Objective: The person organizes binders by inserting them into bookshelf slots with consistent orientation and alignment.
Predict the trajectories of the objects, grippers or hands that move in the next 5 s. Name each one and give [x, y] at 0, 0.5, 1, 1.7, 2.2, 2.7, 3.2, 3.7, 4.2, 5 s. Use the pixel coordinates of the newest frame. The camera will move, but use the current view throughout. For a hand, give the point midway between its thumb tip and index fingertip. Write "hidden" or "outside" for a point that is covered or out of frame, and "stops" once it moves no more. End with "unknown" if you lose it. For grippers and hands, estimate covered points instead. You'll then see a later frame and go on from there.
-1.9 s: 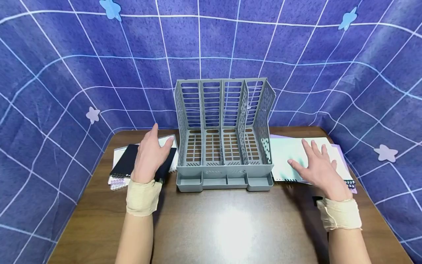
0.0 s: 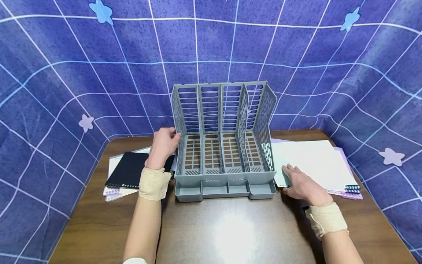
green ring binder: [307, 163] [308, 163] [309, 163] [311, 159] [315, 150] [320, 132] [325, 128] [332, 124] [334, 123] [336, 119]
right hand: [280, 179] [282, 181] [283, 179] [290, 174] [306, 160] [329, 145] [347, 147] [358, 149] unknown

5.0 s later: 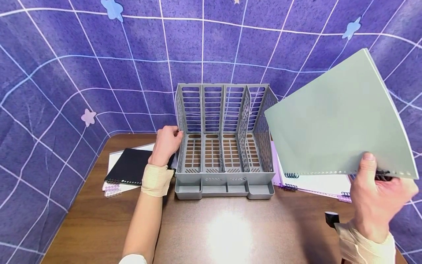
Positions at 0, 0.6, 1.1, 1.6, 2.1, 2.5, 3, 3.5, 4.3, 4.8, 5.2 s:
green ring binder: [337, 122] [313, 114] [293, 118] [284, 121] [279, 124] [278, 125] [277, 124] stops
right hand: [369, 147] [335, 133] [311, 133] [299, 133] [293, 134] [291, 135] [290, 135] [287, 135] [287, 132] [287, 129] [301, 126]

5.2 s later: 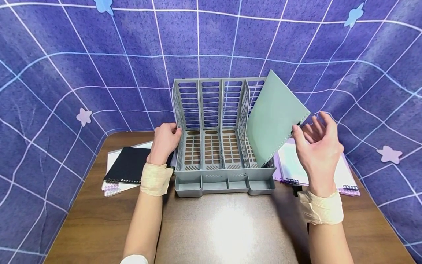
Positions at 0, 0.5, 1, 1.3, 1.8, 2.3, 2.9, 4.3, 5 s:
translucent blue ring binder: [295, 164] [295, 164] [295, 164] [295, 164] [295, 164] [295, 164] [295, 164] [317, 163] [317, 162]
right hand: [302, 120] [291, 123] [288, 130] [291, 139] [294, 147] [282, 166] [281, 171] [285, 169] [294, 170]

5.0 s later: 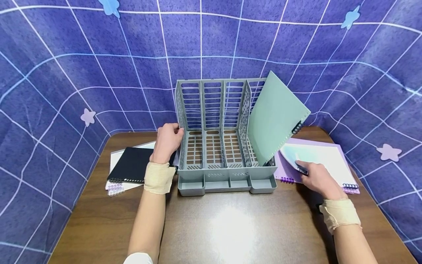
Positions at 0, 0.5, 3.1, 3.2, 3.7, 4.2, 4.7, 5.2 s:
translucent blue ring binder: [318, 160] [322, 156] [374, 88] [368, 88] [339, 90] [303, 102] [282, 114] [272, 122]
right hand: [295, 169] [307, 166] [418, 114] [420, 109] [352, 109] [312, 116] [289, 125] [278, 133]

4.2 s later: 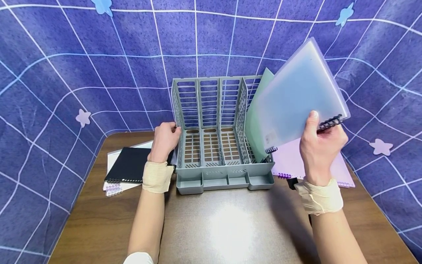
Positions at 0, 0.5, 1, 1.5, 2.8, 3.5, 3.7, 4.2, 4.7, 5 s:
translucent blue ring binder: [298, 99] [278, 112] [269, 120] [265, 124] stops
right hand: [307, 112] [285, 122] [274, 130] [269, 133] [272, 133] [283, 135] [292, 135] [294, 142] [281, 157] [276, 163]

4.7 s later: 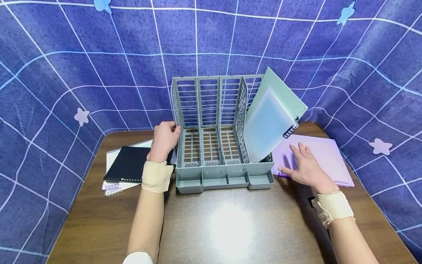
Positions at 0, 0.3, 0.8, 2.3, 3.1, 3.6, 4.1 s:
purple ring binder: [315, 158] [315, 158] [315, 158] [313, 158] [315, 158] [323, 155] [323, 131]
right hand: [281, 157] [276, 163] [274, 166] [275, 168] [279, 163] [294, 152] [326, 136]

